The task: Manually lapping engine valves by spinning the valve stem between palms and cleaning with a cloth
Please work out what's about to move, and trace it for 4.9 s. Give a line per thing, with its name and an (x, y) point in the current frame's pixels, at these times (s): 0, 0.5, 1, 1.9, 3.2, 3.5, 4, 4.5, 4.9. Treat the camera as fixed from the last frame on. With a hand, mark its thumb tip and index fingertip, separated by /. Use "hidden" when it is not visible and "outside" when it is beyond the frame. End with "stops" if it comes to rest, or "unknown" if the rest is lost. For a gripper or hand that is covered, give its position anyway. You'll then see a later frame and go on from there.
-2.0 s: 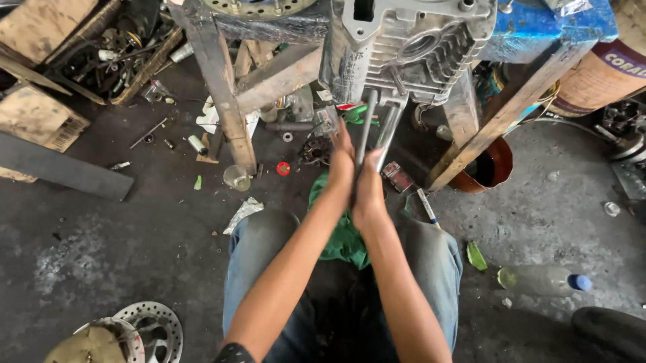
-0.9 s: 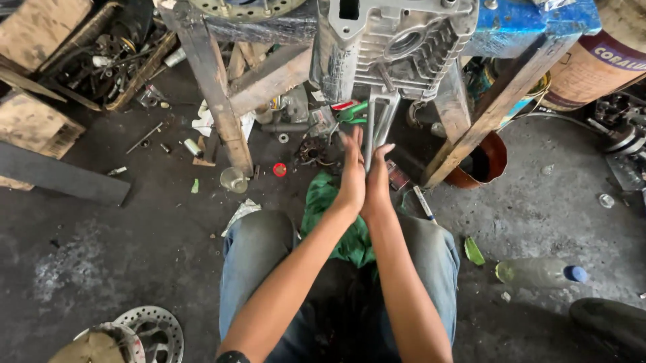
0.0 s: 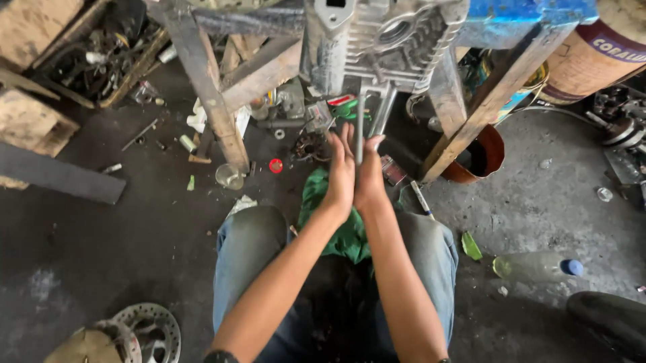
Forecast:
grey rubber hose: (360, 136) (354, 138) (356, 133) (358, 134) (353, 124) (333, 142) hidden hidden hidden
green cloth: (341, 228) (341, 228) (341, 228) (341, 228) (341, 228) (366, 244) (366, 251) (387, 234) (469, 189)
left hand: (315, 121)/(321, 107) (314, 127)/(329, 110) (325, 139)/(340, 127) (333, 141)/(342, 128) (355, 136)/(347, 118) (336, 168)/(326, 149) (332, 189)/(328, 207) (331, 189)/(326, 193) (372, 98)/(361, 88)
right hand: (383, 132)/(350, 133) (376, 140)/(342, 134) (370, 150)/(352, 143) (370, 138)/(357, 132) (348, 184)/(348, 178) (337, 231)/(339, 232) (334, 211)/(334, 220) (339, 233)/(344, 216) (383, 200)/(383, 172)

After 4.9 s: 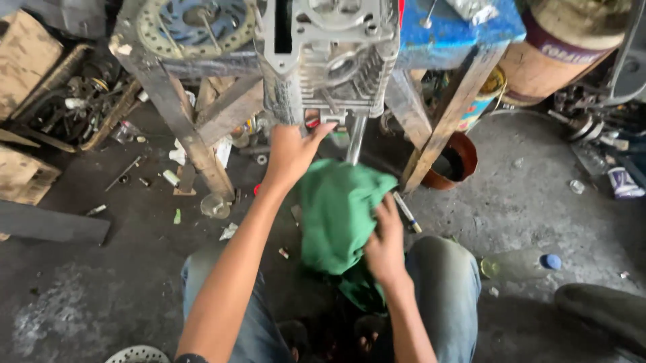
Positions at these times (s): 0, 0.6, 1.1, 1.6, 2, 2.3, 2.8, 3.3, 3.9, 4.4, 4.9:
grey rubber hose: hidden hidden (324, 143) (328, 165) (319, 168) (318, 150) (320, 148) (318, 148) (324, 141) (315, 156) (329, 152)
green cloth: (343, 220) (324, 195) (328, 212) (331, 244) (350, 277) (342, 244) (332, 250) (357, 261) (346, 244) (352, 258) (331, 281)
steel engine valve: hidden (324, 5) (324, 5) (324, 5) (324, 5) hidden hidden hidden hidden hidden outside
left hand: (335, 126)/(326, 118) (326, 130)/(319, 120) (325, 124)/(325, 119) (331, 136)/(333, 134) (332, 154)/(336, 160) (326, 148)/(338, 152) (324, 144)/(335, 144) (325, 131)/(330, 130) (323, 146)/(343, 147) (310, 138)/(327, 149) (299, 156)/(304, 150)
right hand: (357, 218)/(354, 192) (324, 156)/(321, 155) (329, 195)/(323, 192) (330, 220)/(328, 219) (347, 257)/(353, 251) (351, 198)/(368, 187) (319, 185)/(316, 179) (333, 236)/(335, 237) (319, 174)/(331, 158) (315, 261)/(318, 252) (339, 168)/(311, 165)

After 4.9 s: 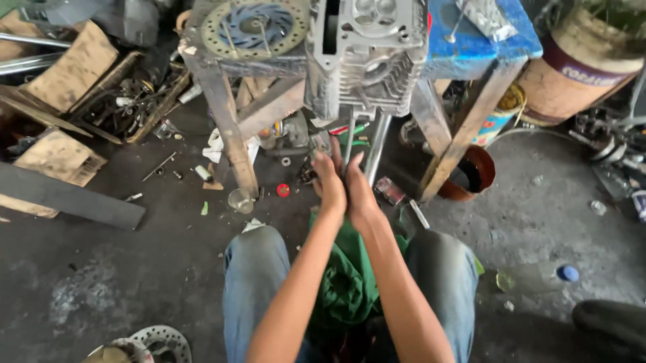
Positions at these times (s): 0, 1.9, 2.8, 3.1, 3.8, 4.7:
left hand: (321, 148)/(323, 145) (323, 146)/(345, 152) (317, 147)/(333, 139) (318, 142)/(326, 129) (328, 152)/(340, 139) (317, 145)/(322, 138)
right hand: (359, 159)/(332, 156) (362, 158)/(341, 151) (345, 163)/(332, 165) (349, 169)/(337, 166) (350, 160)/(338, 161) (353, 147)/(330, 144)

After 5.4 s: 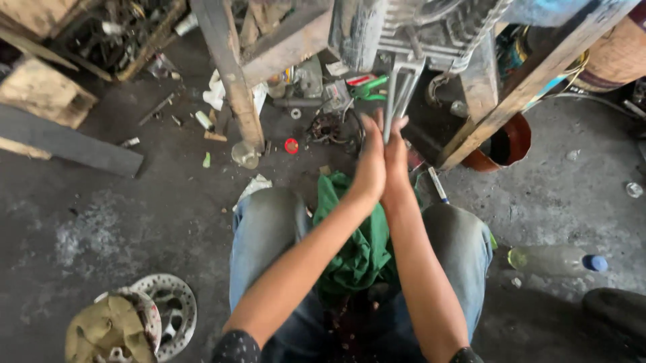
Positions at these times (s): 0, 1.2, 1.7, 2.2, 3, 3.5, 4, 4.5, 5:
grey rubber hose: (389, 111) (374, 105) (382, 112) (381, 109) (390, 114) (387, 122) (380, 124) (385, 118) (390, 115)
left hand: (364, 118)/(390, 108) (346, 107)/(360, 105) (365, 107)/(378, 114) (350, 98)/(363, 98) (362, 105)/(364, 94) (366, 115)/(371, 100) (356, 101)/(364, 91) (345, 113)/(358, 100) (405, 115)/(398, 101)
right hand: (393, 106)/(365, 108) (383, 135)/(357, 126) (379, 138)/(356, 126) (396, 125)/(367, 123) (400, 120)/(371, 131) (395, 113)/(365, 123) (396, 119)/(367, 131) (395, 113)/(374, 122) (382, 120)/(368, 121)

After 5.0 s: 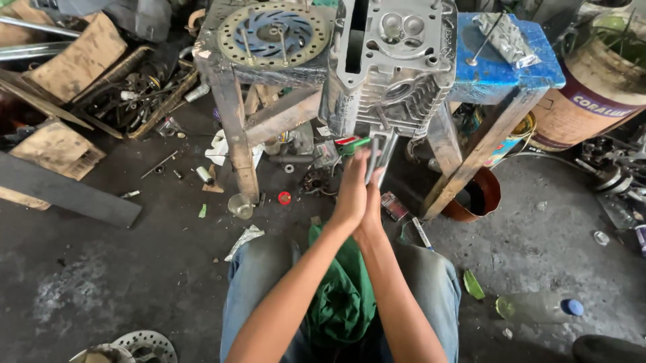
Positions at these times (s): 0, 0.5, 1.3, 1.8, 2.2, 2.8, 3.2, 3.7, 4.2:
grey rubber hose: (370, 166) (366, 152) (349, 143) (320, 193) (348, 149) (357, 277) stops
steel engine valve: (391, 22) (391, 24) (394, 28) (378, 20) (372, 18) (392, 19) (403, 22) (402, 19) (397, 19)
left hand: (384, 166)/(378, 154) (369, 155)/(373, 156) (368, 144)/(373, 147) (369, 141)/(368, 155) (361, 139)/(366, 140) (361, 188)/(372, 172) (358, 136)/(369, 127) (356, 113)/(368, 116) (348, 117)/(373, 109)
right hand: (364, 170)/(353, 171) (370, 168)/(367, 164) (393, 17)/outside (390, 13)/(386, 41) (379, 17)/(389, 62) (405, 15)/(397, 42) (443, 1)/(402, 38) outside/(399, 28) (393, 53)/outside

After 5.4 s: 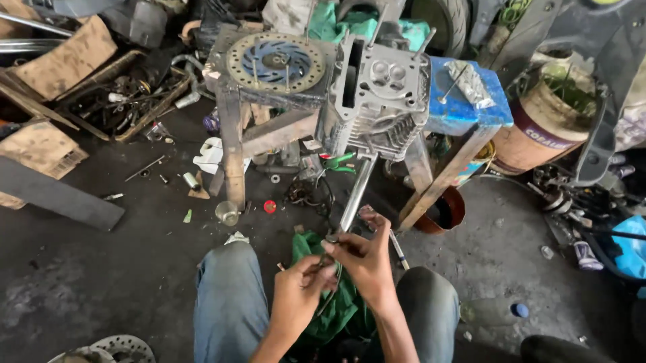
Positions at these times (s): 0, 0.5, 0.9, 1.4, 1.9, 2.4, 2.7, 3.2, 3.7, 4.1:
green cloth: (333, 302) (333, 302) (342, 285) (364, 255) (331, 296) (337, 277) (345, 278) (351, 280) (354, 295) (354, 295)
steel engine valve: (329, 245) (316, 245) (300, 238) (331, 239) (337, 259) (341, 266) (348, 266) (348, 277) (338, 224) (354, 189)
left hand: (330, 274)/(331, 267) (312, 261)/(329, 265) (301, 256)/(318, 257) (328, 260)/(333, 269) (331, 274)/(335, 284) (332, 282)/(335, 286) (330, 284)/(329, 278) (329, 283)/(331, 299) (321, 246)/(329, 251) (350, 193)/(362, 187)
right hand: (330, 252)/(361, 219) (333, 261)/(346, 249) (335, 286)/(337, 287) (353, 256)/(346, 245) (343, 270)/(339, 260) (339, 267)/(337, 259) (344, 265)/(342, 254) (344, 268)/(341, 264) (340, 258)/(332, 250) (386, 162)/(385, 168)

